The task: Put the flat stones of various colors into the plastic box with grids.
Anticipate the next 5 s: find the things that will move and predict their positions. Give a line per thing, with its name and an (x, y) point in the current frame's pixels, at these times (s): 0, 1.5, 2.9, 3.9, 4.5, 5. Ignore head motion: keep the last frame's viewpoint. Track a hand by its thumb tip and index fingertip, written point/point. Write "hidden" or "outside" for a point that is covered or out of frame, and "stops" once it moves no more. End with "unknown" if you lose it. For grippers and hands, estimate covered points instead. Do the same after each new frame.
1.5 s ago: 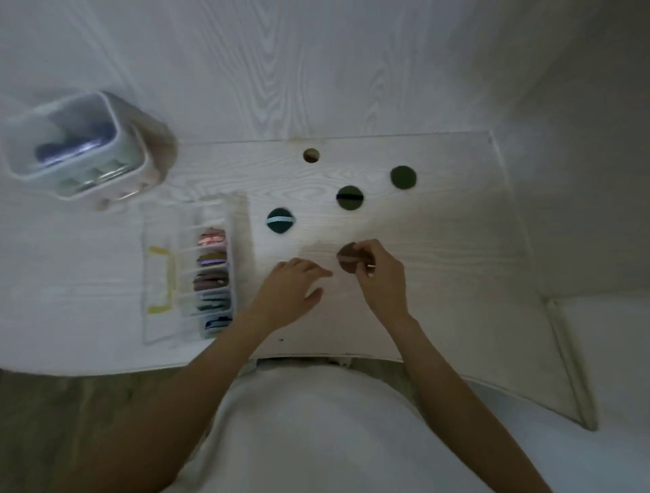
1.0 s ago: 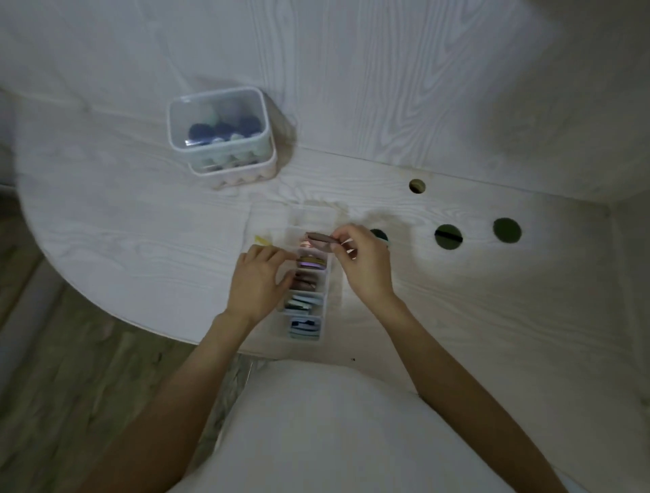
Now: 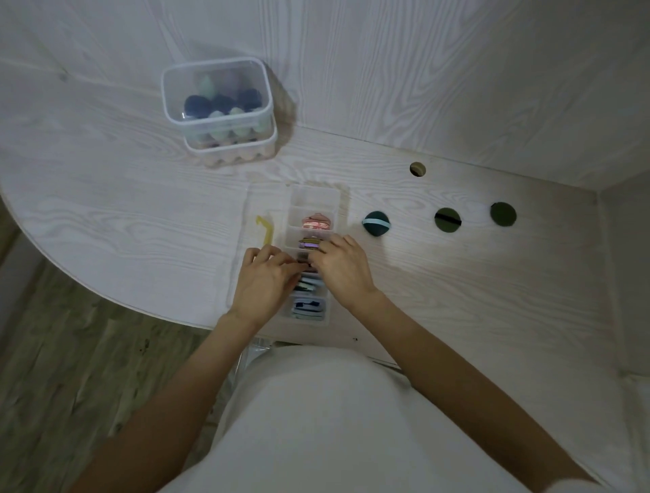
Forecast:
brown flat round stone: (308, 265) (376, 262) stops
teal stone with light blue stripe: (376, 224) (338, 191) hidden hidden hidden hidden
green stone with black stripe: (447, 220) (427, 236) (371, 222) (396, 225) hidden hidden
plain green flat stone: (503, 213) (503, 213) (503, 213) (404, 209) (394, 218) (396, 214)
clear grid box with yellow handle: (311, 256) (311, 256) (311, 256) (311, 256) (311, 256) (378, 258)
left hand: (294, 280)/(303, 270) (335, 195)/(337, 185) (359, 221)/(363, 218) (384, 221)/(385, 221) (385, 221)/(388, 216) (300, 237)/(292, 232)
right hand: (320, 280)/(316, 274) (423, 233)/(422, 225) (418, 214)/(412, 207) (415, 212)/(411, 203) (402, 220)/(399, 220) (399, 249)/(417, 230)

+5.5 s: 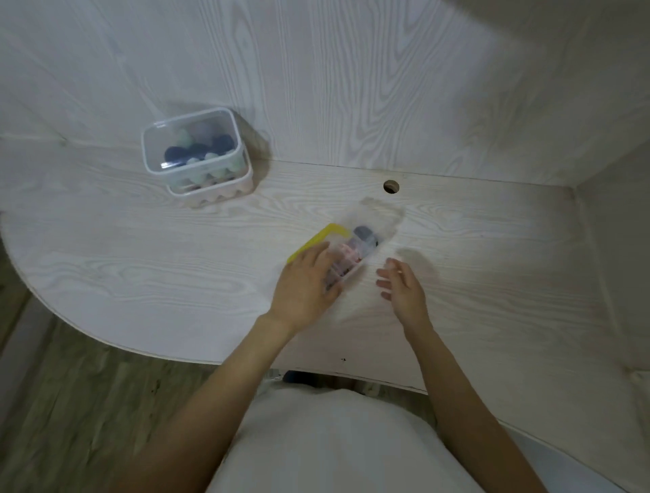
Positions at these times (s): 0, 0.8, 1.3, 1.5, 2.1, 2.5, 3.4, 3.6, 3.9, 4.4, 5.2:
clear grid box with yellow handle: (340, 254) (337, 254) (388, 247) (457, 253) (582, 245) (587, 220) (576, 225) stops
stacked clear tubs of egg-shaped sponges: (197, 156) (197, 156) (197, 156) (197, 156) (197, 156) (197, 156) (197, 156) (197, 156) (199, 153) (374, 197) (540, 175)
left hand: (339, 281)/(338, 248) (312, 291)/(310, 250) (352, 270)/(308, 216) (416, 262)/(388, 210) (572, 239)/(539, 219) (587, 232)/(577, 209) (171, 192)/(156, 179) (143, 159)/(136, 167) (163, 158)/(167, 161) (338, 192)/(326, 183) (510, 172)/(500, 182)
right hand: (389, 263)/(383, 258) (359, 257)/(365, 239) (421, 264)/(452, 234) (486, 283)/(534, 263) (595, 292)/(595, 282) (585, 257)/(598, 249) (288, 195)/(287, 190) (231, 137)/(242, 134) (229, 139)/(235, 138) (418, 204)/(411, 207) (571, 198)/(558, 193)

